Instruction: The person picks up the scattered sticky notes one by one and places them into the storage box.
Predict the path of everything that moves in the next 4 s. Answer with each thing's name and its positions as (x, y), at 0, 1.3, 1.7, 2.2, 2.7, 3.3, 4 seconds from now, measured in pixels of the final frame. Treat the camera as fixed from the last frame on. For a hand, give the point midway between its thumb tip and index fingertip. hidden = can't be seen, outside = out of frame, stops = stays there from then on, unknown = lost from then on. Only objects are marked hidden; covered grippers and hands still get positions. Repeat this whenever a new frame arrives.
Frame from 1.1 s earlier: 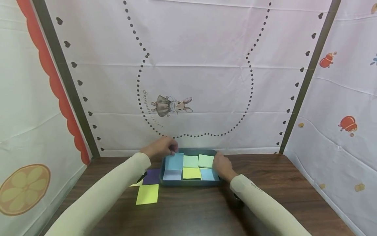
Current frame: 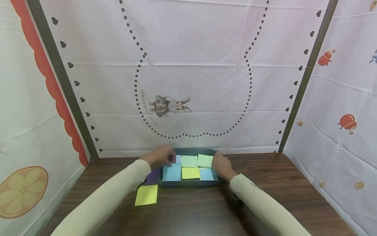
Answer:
left hand: (165, 164) (165, 169) (166, 167) (160, 161) (149, 162) (133, 174) (130, 174)

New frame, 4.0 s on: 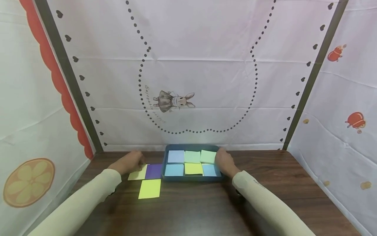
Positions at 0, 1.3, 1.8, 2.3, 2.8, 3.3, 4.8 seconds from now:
pale yellow sticky note: (138, 172) (136, 174) (139, 172) (143, 162) (152, 159) (154, 154) (185, 161)
left hand: (134, 168) (132, 165) (132, 162) (137, 153) (147, 149) (149, 144) (180, 152)

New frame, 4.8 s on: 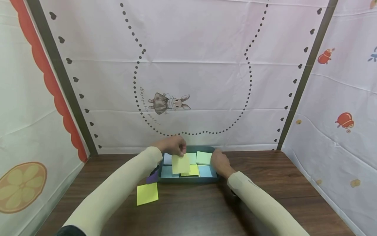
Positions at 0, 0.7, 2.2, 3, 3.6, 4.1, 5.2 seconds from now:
pale yellow sticky note: (181, 163) (188, 165) (189, 171) stops
left hand: (176, 154) (183, 160) (180, 162) (168, 157) (158, 156) (151, 159) (150, 168)

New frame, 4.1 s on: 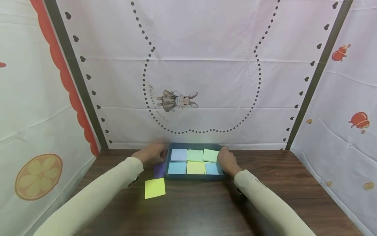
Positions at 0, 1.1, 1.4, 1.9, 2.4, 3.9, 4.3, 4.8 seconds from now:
purple sticky note: (159, 170) (159, 171) (158, 170) (158, 169) (154, 163) (158, 146) (167, 146) (178, 149)
left hand: (158, 155) (157, 165) (157, 166) (155, 160) (149, 155) (153, 138) (162, 138) (172, 140)

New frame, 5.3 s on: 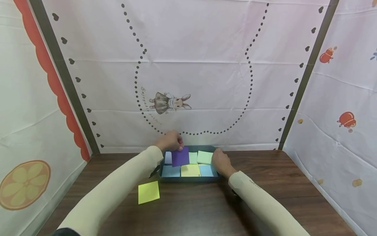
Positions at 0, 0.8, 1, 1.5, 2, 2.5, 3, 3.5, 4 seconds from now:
purple sticky note: (180, 157) (196, 167) (199, 169) (202, 170) (206, 171) stops
left hand: (175, 148) (190, 159) (193, 161) (196, 163) (197, 162) (198, 162) (199, 162) (199, 163) (196, 161)

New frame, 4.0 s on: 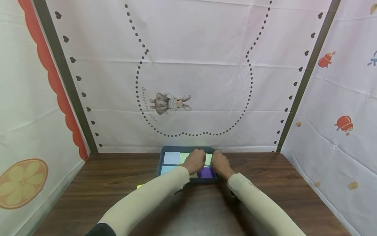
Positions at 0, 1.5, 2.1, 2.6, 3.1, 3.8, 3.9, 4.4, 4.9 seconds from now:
neon yellow sticky note: (140, 186) (140, 186) (140, 186) (140, 186) (148, 196) (150, 197) (151, 197) (147, 195) (143, 188)
left hand: (195, 162) (162, 159) (148, 171) (145, 182) (146, 185) (145, 185) (145, 185) (139, 180) (136, 173)

